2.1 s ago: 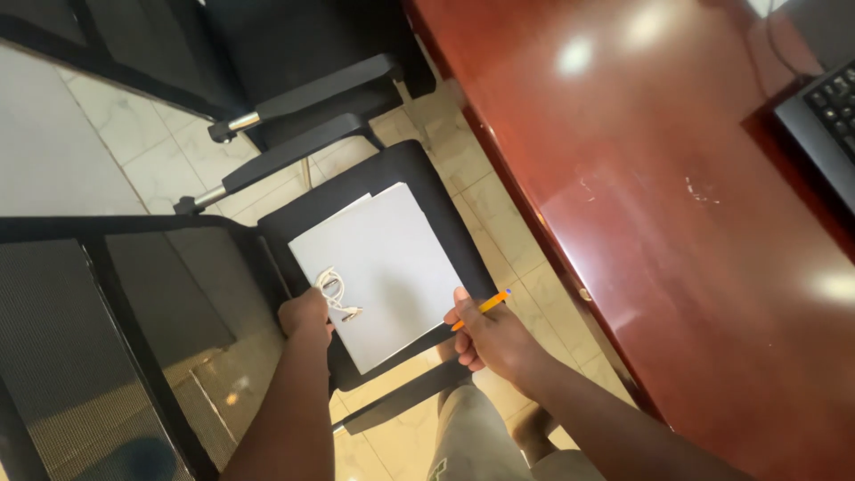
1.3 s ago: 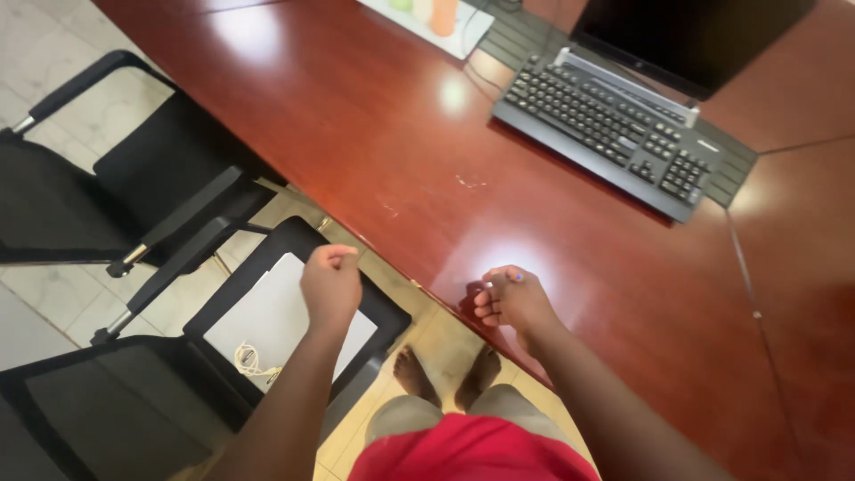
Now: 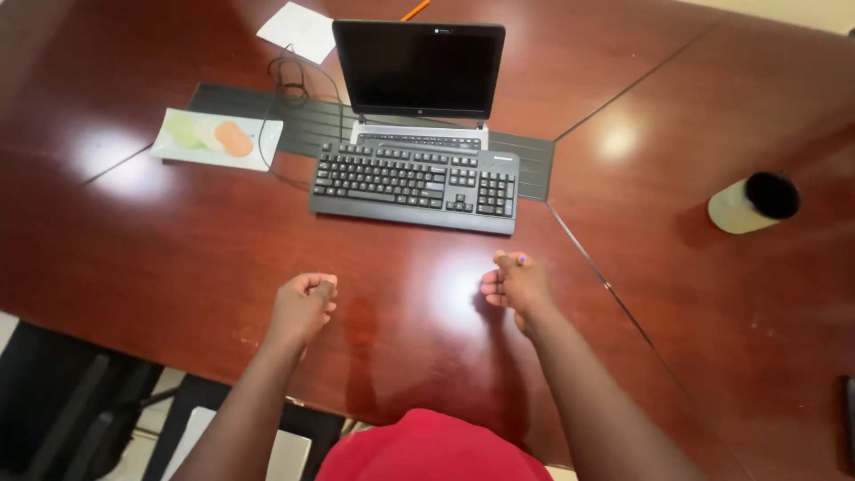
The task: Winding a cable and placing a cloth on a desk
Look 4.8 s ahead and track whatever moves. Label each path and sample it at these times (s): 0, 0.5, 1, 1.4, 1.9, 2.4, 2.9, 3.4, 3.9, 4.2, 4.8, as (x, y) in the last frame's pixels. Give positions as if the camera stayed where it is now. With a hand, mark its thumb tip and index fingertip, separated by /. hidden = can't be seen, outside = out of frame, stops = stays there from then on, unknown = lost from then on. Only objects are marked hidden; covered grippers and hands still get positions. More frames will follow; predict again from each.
orange pen: (522, 261) (518, 215) (514, 203) (519, 198) (518, 198) (522, 202) (514, 202) stops
black wired keyboard: (414, 186) (411, 193) (414, 202) (419, 205) (423, 210) (421, 217) (421, 214) stops
open silver laptop: (419, 94) (419, 94) (418, 86) (417, 89) (420, 90) (419, 93) (416, 86) (405, 83) (403, 77) (423, 84) (437, 100)
left hand: (332, 285)/(333, 283) (339, 211)/(323, 219) (344, 187)/(314, 188) (347, 182)/(328, 189) (339, 175)/(332, 188) (335, 180)/(322, 205) (335, 166)/(322, 201) (331, 165)/(319, 199) (322, 163)/(320, 201) (321, 164)/(329, 183) (325, 170)/(326, 190)
right hand: (499, 256)/(496, 263) (498, 211)/(520, 216) (492, 200)/(524, 196) (497, 193)/(526, 194) (492, 190)/(510, 198) (496, 196)/(510, 209) (487, 194)/(503, 207) (480, 190)/(498, 203) (490, 186)/(493, 202) (494, 183)/(500, 202) (493, 183)/(510, 197)

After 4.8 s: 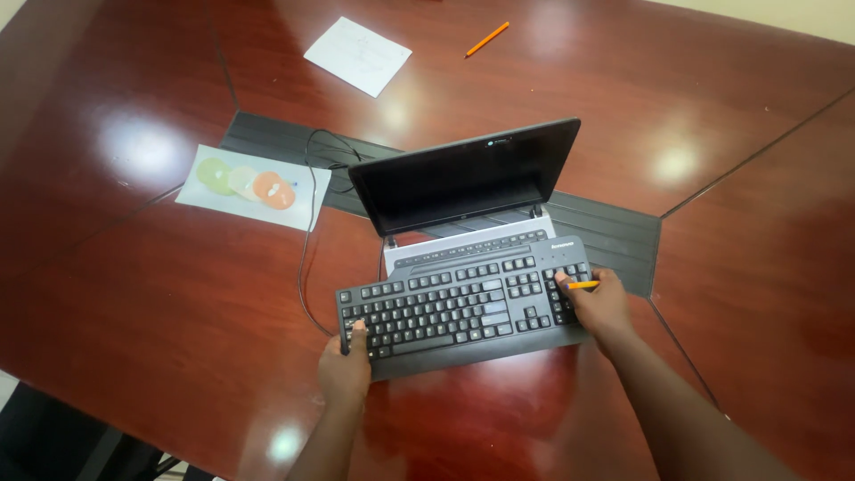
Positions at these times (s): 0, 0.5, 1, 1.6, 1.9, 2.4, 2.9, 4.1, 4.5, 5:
orange pen: (583, 285) (573, 287) (577, 288) (580, 284) (581, 284) (581, 286) (548, 288) (446, 354) (460, 347) (490, 328)
black wired keyboard: (464, 309) (461, 307) (466, 309) (468, 313) (471, 313) (476, 324) (469, 321) (479, 325) (476, 321) (472, 320)
left hand: (357, 323)/(362, 338) (357, 322)/(353, 351) (356, 323)/(360, 354) (359, 324)/(362, 351) (361, 322)/(358, 354) (369, 341)/(361, 365) (343, 359)/(353, 379) (358, 324)/(357, 340) (383, 354)/(359, 352) (357, 333)/(343, 362)
right hand: (558, 273)/(579, 277) (551, 279)/(578, 280) (550, 281)/(568, 291) (551, 282)/(569, 293) (552, 284)/(568, 294) (560, 287)/(582, 287) (528, 298)/(552, 276) (473, 374)/(463, 326) (500, 370)/(479, 312) (499, 309)/(519, 285)

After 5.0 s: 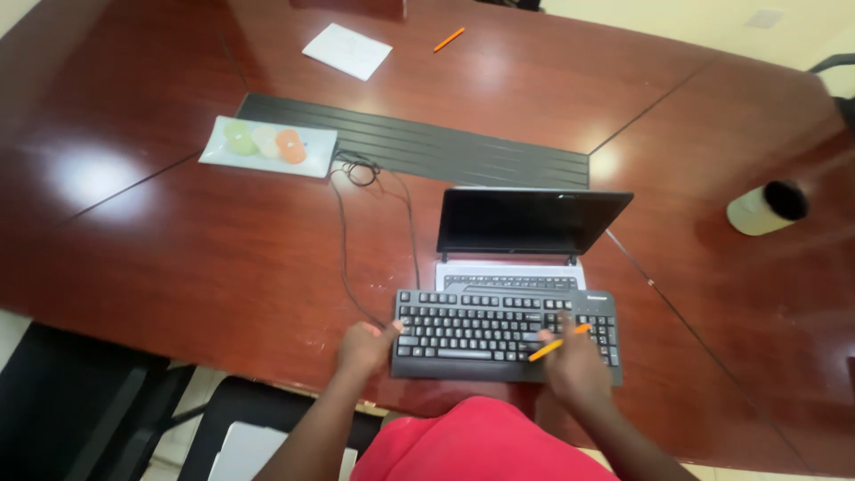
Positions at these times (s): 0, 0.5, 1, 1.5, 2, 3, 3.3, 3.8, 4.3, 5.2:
orange pen: (558, 343) (658, 353) (654, 367) (655, 389) (656, 411) hidden hidden hidden hidden hidden
black office chair: (261, 428) (261, 428) (261, 428) (261, 428) (261, 428) outside outside outside outside outside
left hand: (400, 323)/(380, 346) (380, 338)/(388, 357) (411, 413)/(421, 429) (390, 475)/(390, 471) outside outside outside outside outside outside
right hand: (545, 331)/(560, 315) (645, 357)/(648, 371) (643, 366)/(649, 374) (581, 343)/(589, 334) (435, 449)/(439, 440) outside outside outside outside (393, 469)/(392, 449)

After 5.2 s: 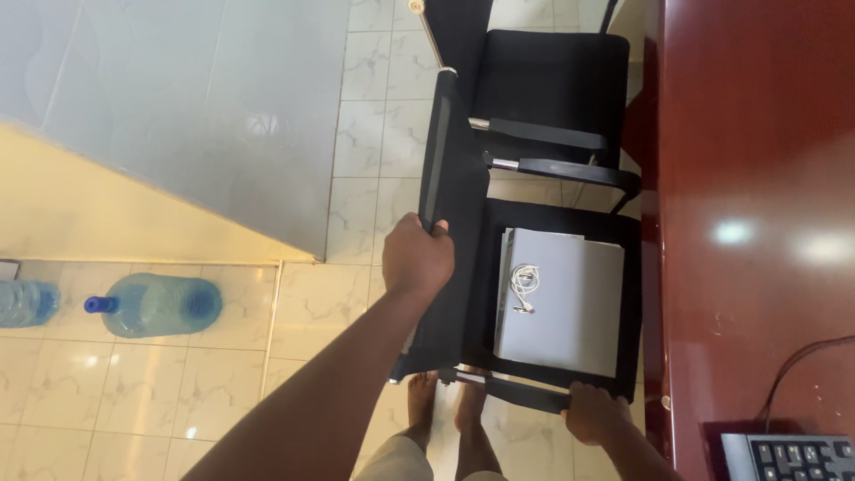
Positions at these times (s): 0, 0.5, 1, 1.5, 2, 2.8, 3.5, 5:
black office chair: (492, 283) (494, 287) (490, 286) (562, 300) (562, 300) hidden hidden hidden
left hand: (438, 223)/(432, 242) (445, 253)/(429, 254) (440, 256)/(425, 256) (152, 39)/(189, 66) outside outside outside outside
right hand: (562, 410)/(573, 403) (553, 370)/(569, 363) (428, 183)/(447, 178) (320, 64)/(344, 72) outside outside outside outside

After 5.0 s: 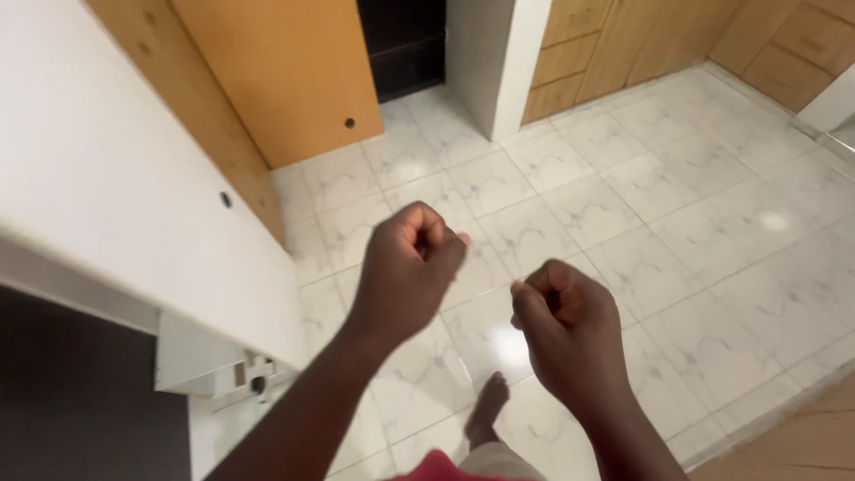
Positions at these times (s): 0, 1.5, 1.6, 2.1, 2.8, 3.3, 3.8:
left hand: (461, 240)/(432, 257) outside outside outside outside outside outside
right hand: (521, 289)/(528, 321) outside outside outside outside outside outside

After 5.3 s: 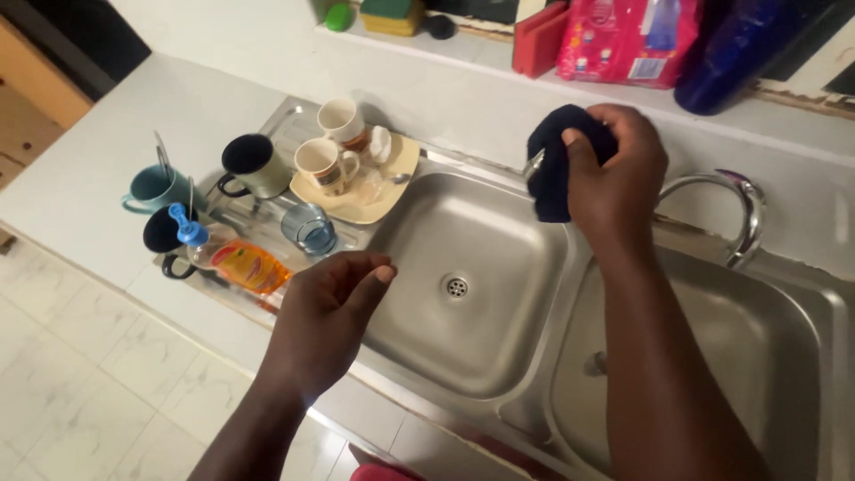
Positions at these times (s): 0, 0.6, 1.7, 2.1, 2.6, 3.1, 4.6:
dark navy cloth: (561, 158) (369, 258) outside outside outside outside outside
left hand: (389, 273)/(393, 270) (305, 297)/(323, 290) outside outside outside outside outside
right hand: (577, 137)/(589, 115) (357, 208)/(360, 192) outside outside outside outside outside

